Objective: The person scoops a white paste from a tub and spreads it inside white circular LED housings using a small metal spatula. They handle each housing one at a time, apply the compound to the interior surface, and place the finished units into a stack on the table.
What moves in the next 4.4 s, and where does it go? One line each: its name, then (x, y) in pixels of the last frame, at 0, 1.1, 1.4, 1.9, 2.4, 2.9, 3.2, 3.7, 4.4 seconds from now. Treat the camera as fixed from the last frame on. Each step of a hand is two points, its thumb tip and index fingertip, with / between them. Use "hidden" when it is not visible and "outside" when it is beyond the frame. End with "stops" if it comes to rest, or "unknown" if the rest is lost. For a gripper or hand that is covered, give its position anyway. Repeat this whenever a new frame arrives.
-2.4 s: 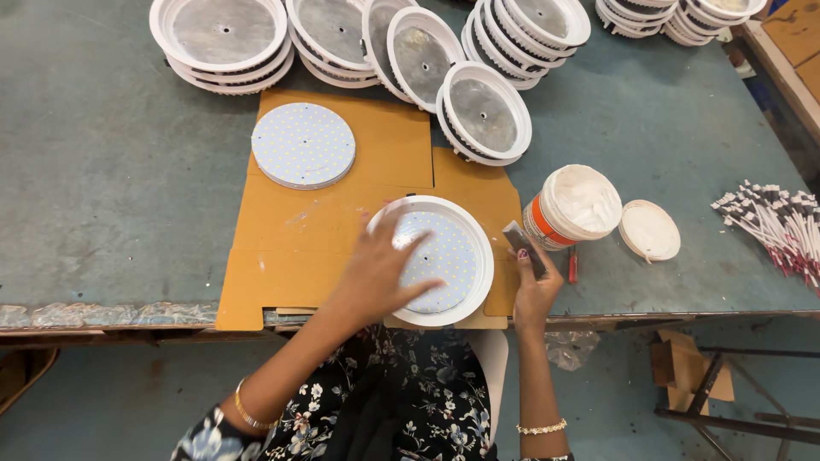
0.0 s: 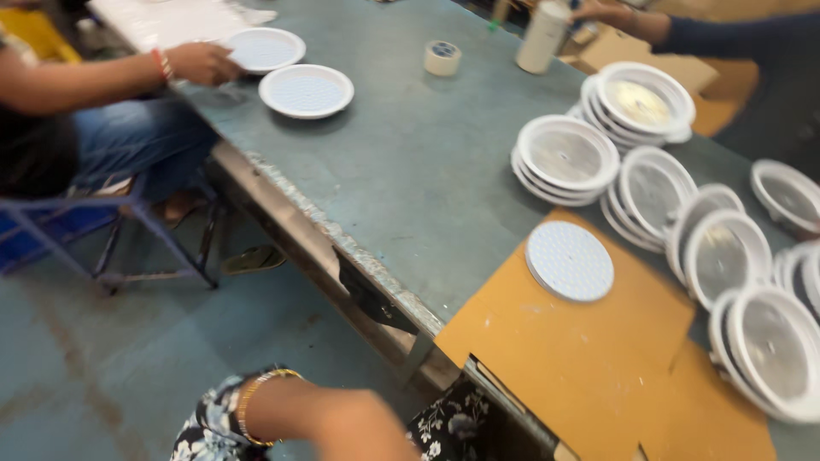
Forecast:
white round LED housing: (778, 351) (778, 351) (778, 351) (778, 351) (778, 318) (767, 329) (605, 396) (592, 400) (585, 392)
left hand: (452, 429)/(475, 398) outside outside/(424, 456) outside (749, 292)/(705, 260) (694, 291)/(702, 278) (568, 336)/(581, 321) (563, 340)/(569, 329) (555, 329)/(564, 323)

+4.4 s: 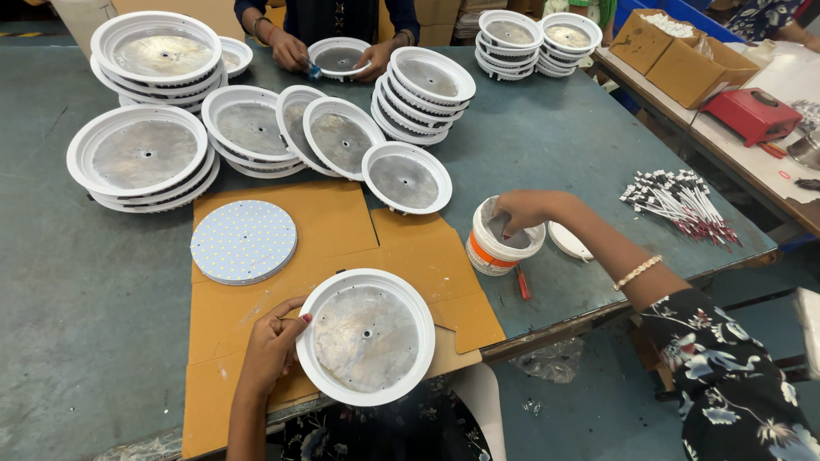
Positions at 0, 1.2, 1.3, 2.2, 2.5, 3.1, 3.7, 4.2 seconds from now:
white round LED housing: (365, 336) (361, 336) (361, 336) (364, 334) (367, 331) (365, 333) (385, 344) (389, 341)
small metal spatula: (505, 225) (504, 227) (508, 226) (507, 193) (401, 273) (386, 335) (407, 289) (395, 325)
left hand: (308, 318)/(314, 302) (302, 318)/(308, 303) (302, 318)/(307, 304) (311, 308)/(307, 325) (306, 302)/(307, 323) (304, 302)/(305, 325) (343, 313)/(349, 300) (355, 303)/(355, 293)
right hand: (511, 237)/(495, 220) (515, 228)/(495, 230) (515, 230)/(497, 230) (511, 193)/(499, 183) (413, 278)/(400, 261) (412, 356)/(383, 335) (402, 289)/(413, 301) (388, 331)/(375, 315)

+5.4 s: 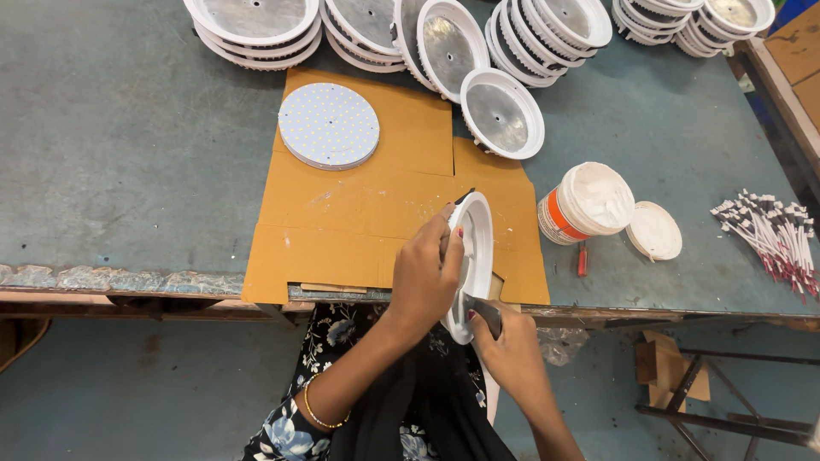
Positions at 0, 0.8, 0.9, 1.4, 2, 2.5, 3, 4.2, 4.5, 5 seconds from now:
white round LED housing: (468, 266) (456, 264) (456, 262) (451, 270) (462, 278) (468, 276) (463, 279) (463, 274) (463, 270) (469, 271)
small metal spatula: (482, 312) (475, 300) (481, 297) (473, 276) (476, 229) (454, 328) (459, 273) (490, 274) (492, 320) (462, 310)
left hand: (455, 233)/(451, 208) (432, 227)/(432, 208) (431, 227)/(432, 211) (421, 234)/(423, 229) (435, 244)/(435, 220) (434, 227)/(427, 246) (430, 228)/(421, 251) (429, 236)/(421, 257) (426, 236)/(419, 258) (428, 245)/(425, 261)
right hand: (473, 314)/(473, 307) (480, 305)/(468, 286) (483, 299)/(473, 283) (473, 276)/(476, 270) (467, 235)/(470, 229) (466, 337)/(443, 309) (471, 279)/(457, 255) (493, 283)/(483, 263) (488, 324)/(475, 304) (463, 307)/(457, 304)

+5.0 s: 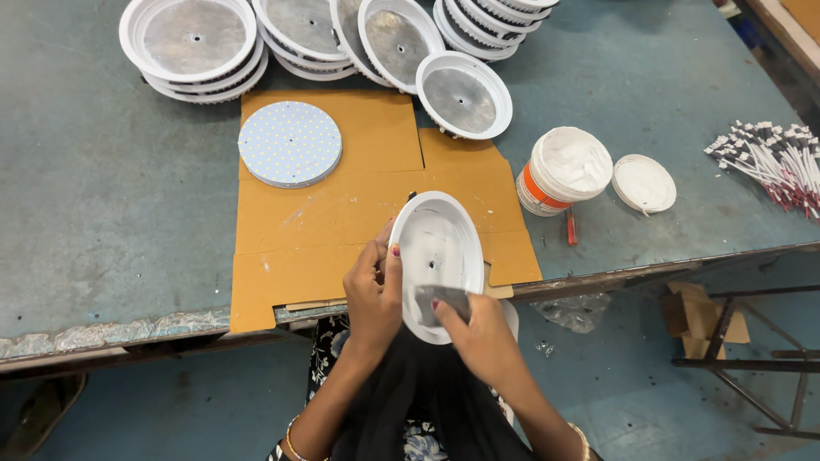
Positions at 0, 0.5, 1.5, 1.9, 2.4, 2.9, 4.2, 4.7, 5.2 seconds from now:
round dotted LED board: (290, 141) (290, 141) (336, 155) (382, 261) (386, 275) (386, 270) (435, 249) (448, 247) (411, 250)
small metal spatula: (442, 305) (471, 255) (510, 246) (455, 247) (395, 266) (499, 232) (595, 148) (538, 180) (437, 258)
left hand: (394, 248)/(395, 264) (343, 161)/(307, 149) (364, 144)/(325, 110) (314, 247)/(365, 222) (330, 279)/(372, 247) (333, 274)/(379, 241) (377, 229)/(418, 208) (386, 224)/(440, 201) (355, 246)/(396, 217)
right hand: (441, 303)/(438, 300) (476, 249)/(464, 239) (528, 244)/(515, 237) (458, 253)/(449, 228) (412, 306)/(390, 262) (515, 245)/(507, 230) (601, 148)/(595, 137) (553, 186)/(541, 170) (453, 281)/(441, 244)

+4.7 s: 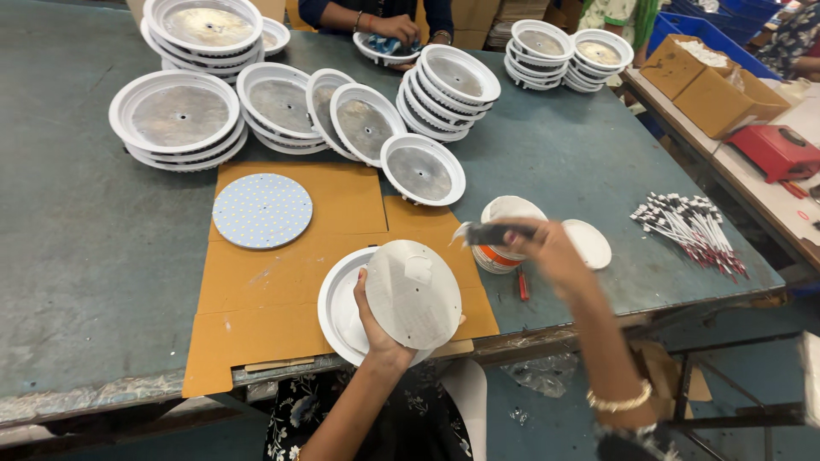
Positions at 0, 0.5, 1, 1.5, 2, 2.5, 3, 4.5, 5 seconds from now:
round dotted LED board: (414, 293) (381, 298) (400, 310) (410, 312) (404, 302) (401, 308) (386, 301) (387, 298) (374, 295)
small metal spatula: (493, 234) (405, 306) (439, 278) (444, 281) (415, 332) (427, 284) (440, 332) (424, 332) (376, 281)
left hand: (358, 276)/(408, 254) (329, 297)/(368, 270) (378, 325)/(399, 277) (406, 313)/(409, 264) (377, 286)/(410, 279) (355, 281)/(403, 272) (346, 296)/(377, 278) (378, 321)/(377, 259) (342, 306)/(373, 280)
right hand: (506, 239)/(495, 226) (421, 328)/(408, 292) (439, 278)/(436, 288) (434, 286)/(433, 275) (415, 330)/(407, 310) (442, 288)/(426, 274) (440, 332)/(429, 314) (418, 334)/(416, 331) (391, 291)/(376, 273)

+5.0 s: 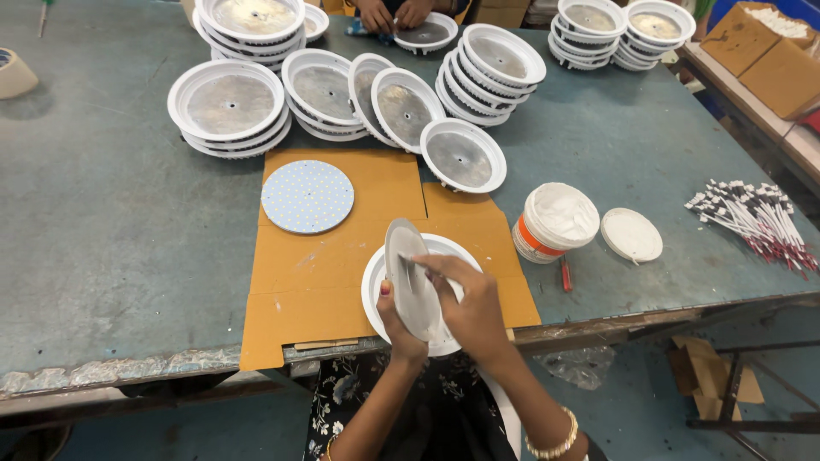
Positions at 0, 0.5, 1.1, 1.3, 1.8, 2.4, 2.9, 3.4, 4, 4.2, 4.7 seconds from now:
white round LED housing: (424, 295) (424, 295) (424, 295) (424, 295) (424, 295) (424, 295) (424, 295) (424, 295) (424, 295) (441, 295) (277, 282)
round dotted LED board: (413, 279) (415, 288) (415, 294) (417, 293) (417, 286) (421, 281) (419, 290) (398, 282) (435, 292) (437, 294) (279, 284)
small metal spatula: (418, 266) (449, 278) (460, 272) (443, 277) (467, 301) (450, 291) (456, 335) (457, 329) (533, 271) stops
left hand: (382, 289)/(412, 264) (377, 294)/(414, 274) (377, 301)/(413, 273) (375, 301)/(411, 274) (373, 293)/(412, 265) (388, 287)/(419, 267) (362, 269)/(406, 248) (342, 273)/(384, 244) (465, 325)/(453, 276) (405, 283)/(385, 260) (225, 302)/(224, 295)
right hand: (432, 277)/(417, 259) (458, 290)/(444, 272) (459, 283)/(446, 265) (450, 283)/(438, 267) (463, 302)/(456, 287) (444, 300)/(437, 286) (479, 343)/(450, 322) (486, 348)/(466, 318) (532, 277)/(531, 263) (535, 278)/(535, 264) (533, 281)/(536, 269)

